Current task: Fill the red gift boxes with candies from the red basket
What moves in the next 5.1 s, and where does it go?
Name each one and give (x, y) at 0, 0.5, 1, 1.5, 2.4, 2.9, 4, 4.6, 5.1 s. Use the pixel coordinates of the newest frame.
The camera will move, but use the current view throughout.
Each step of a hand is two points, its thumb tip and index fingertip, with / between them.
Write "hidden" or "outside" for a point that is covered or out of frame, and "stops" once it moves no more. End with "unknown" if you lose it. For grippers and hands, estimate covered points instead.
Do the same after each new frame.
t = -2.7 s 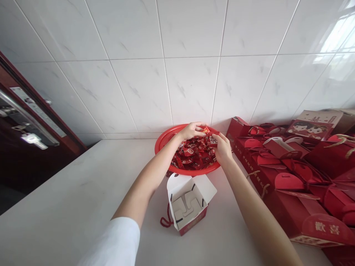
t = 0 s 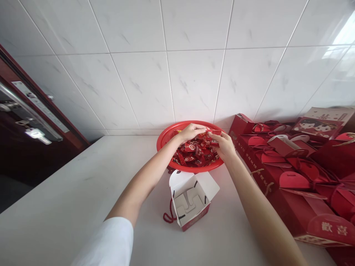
small red gift box with cord handles: (191, 202) (191, 202) (191, 202) (191, 202) (191, 202) (191, 202) (190, 205) (191, 208) (205, 214)
handful of red wrapped candies: (214, 138) (214, 138) (215, 138) (213, 134) (194, 168) (191, 208) hidden hidden hidden
red candy packet with round emblem: hidden hidden hidden hidden (177, 148) (173, 149) (188, 206) stops
left hand: (209, 131)/(210, 132) (208, 130)/(208, 131) (190, 152)/(194, 144) unknown
right hand: (207, 132)/(211, 133) (207, 131)/(210, 132) (211, 130)/(214, 130) (207, 130)/(206, 129) (184, 175)/(190, 173) (183, 173)/(184, 175) (195, 182)/(188, 182) (204, 233)/(208, 241) (228, 211)/(231, 196)

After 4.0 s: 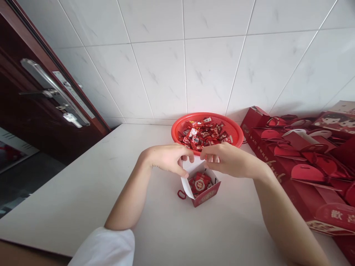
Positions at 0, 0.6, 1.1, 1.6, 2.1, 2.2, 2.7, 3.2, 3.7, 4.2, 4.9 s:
small red gift box with cord handles: (201, 185) (202, 186) (214, 194) (215, 189) (216, 190) (216, 191) (218, 190) (216, 184) (215, 183) (214, 182) (212, 184)
left hand: (187, 177)/(191, 165) (188, 183)/(195, 161) (204, 195)/(211, 170) (210, 181)/(219, 161) (213, 181)/(223, 159) (216, 180)/(223, 165) (221, 203)/(218, 180) (217, 190)/(216, 176) (216, 187)/(216, 173) (204, 174)/(210, 173) (202, 168)/(198, 166)
right hand: (207, 164)/(201, 164) (216, 203)/(218, 210) (237, 190)/(241, 179) (234, 200)/(223, 189) (230, 190)/(226, 182) (230, 187)/(228, 177) (233, 179)/(230, 170) (234, 174)/(224, 169) (241, 173)/(239, 169) (221, 175)/(214, 172) (221, 173)/(215, 172)

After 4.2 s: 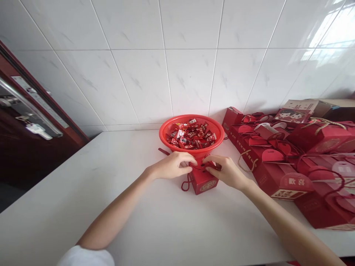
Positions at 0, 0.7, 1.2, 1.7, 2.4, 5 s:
small red gift box with cord handles: (203, 176) (201, 176) (203, 173) (201, 173) (216, 171) hidden
left hand: (193, 169)/(199, 168) (191, 160)/(187, 159) (197, 164)/(204, 147) (203, 169)/(202, 149) (210, 179)/(205, 156) (204, 188)/(210, 192)
right hand: (208, 168)/(202, 166) (208, 166)/(203, 166) (201, 156)/(200, 147) (202, 156)/(200, 143) (213, 153)/(212, 147) (345, 127)/(353, 123)

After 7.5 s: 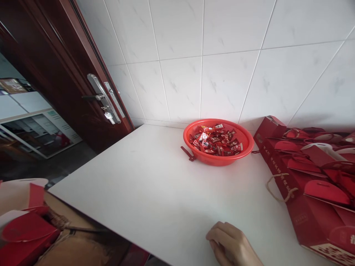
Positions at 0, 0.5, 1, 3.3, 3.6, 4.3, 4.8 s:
red gift box with arched ends and white label: hidden hidden hidden (206, 196) (207, 197) (206, 191) (205, 184)
right hand: (215, 237)/(208, 244) (215, 236)/(208, 243) (227, 208)/(223, 193) unknown

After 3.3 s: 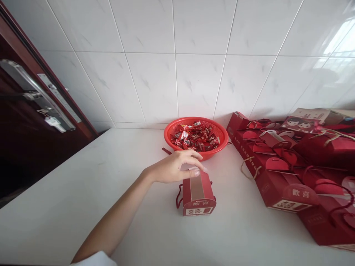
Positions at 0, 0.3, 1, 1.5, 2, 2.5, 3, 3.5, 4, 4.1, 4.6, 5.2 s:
red gift box with arched ends and white label: (197, 193) (198, 193) (196, 188) (194, 182) (192, 180) stops
bunch of red and white candy packets: hidden hidden hidden hidden hidden (196, 130) (201, 128) stops
left hand: (200, 173)/(207, 172) (202, 175)/(202, 179) (176, 190)/(191, 168) (175, 182)/(187, 164) (183, 135)/(184, 135) (192, 137)/(185, 136) (194, 126)/(190, 131) (189, 127)/(188, 130) (189, 135)/(189, 136) (188, 136)/(190, 137) (189, 147)/(188, 147) (191, 148)/(189, 147)

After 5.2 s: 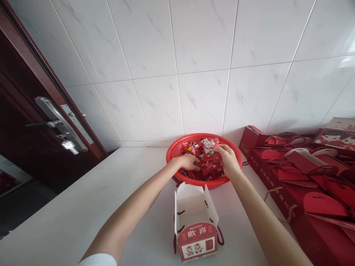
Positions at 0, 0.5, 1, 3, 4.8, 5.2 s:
bunch of red and white candy packets: (210, 146) (214, 146) (220, 145) (220, 145) (218, 143) (218, 146)
red candy packet: hidden hidden hidden hidden (194, 157) (194, 185)
left hand: (198, 171)/(195, 169) (207, 167)/(207, 163) unknown
right hand: (213, 148)/(216, 147) (217, 146)/(219, 145) (221, 145)/(224, 144) (221, 145)/(224, 144) (216, 143)/(217, 143) (216, 145)/(218, 146)

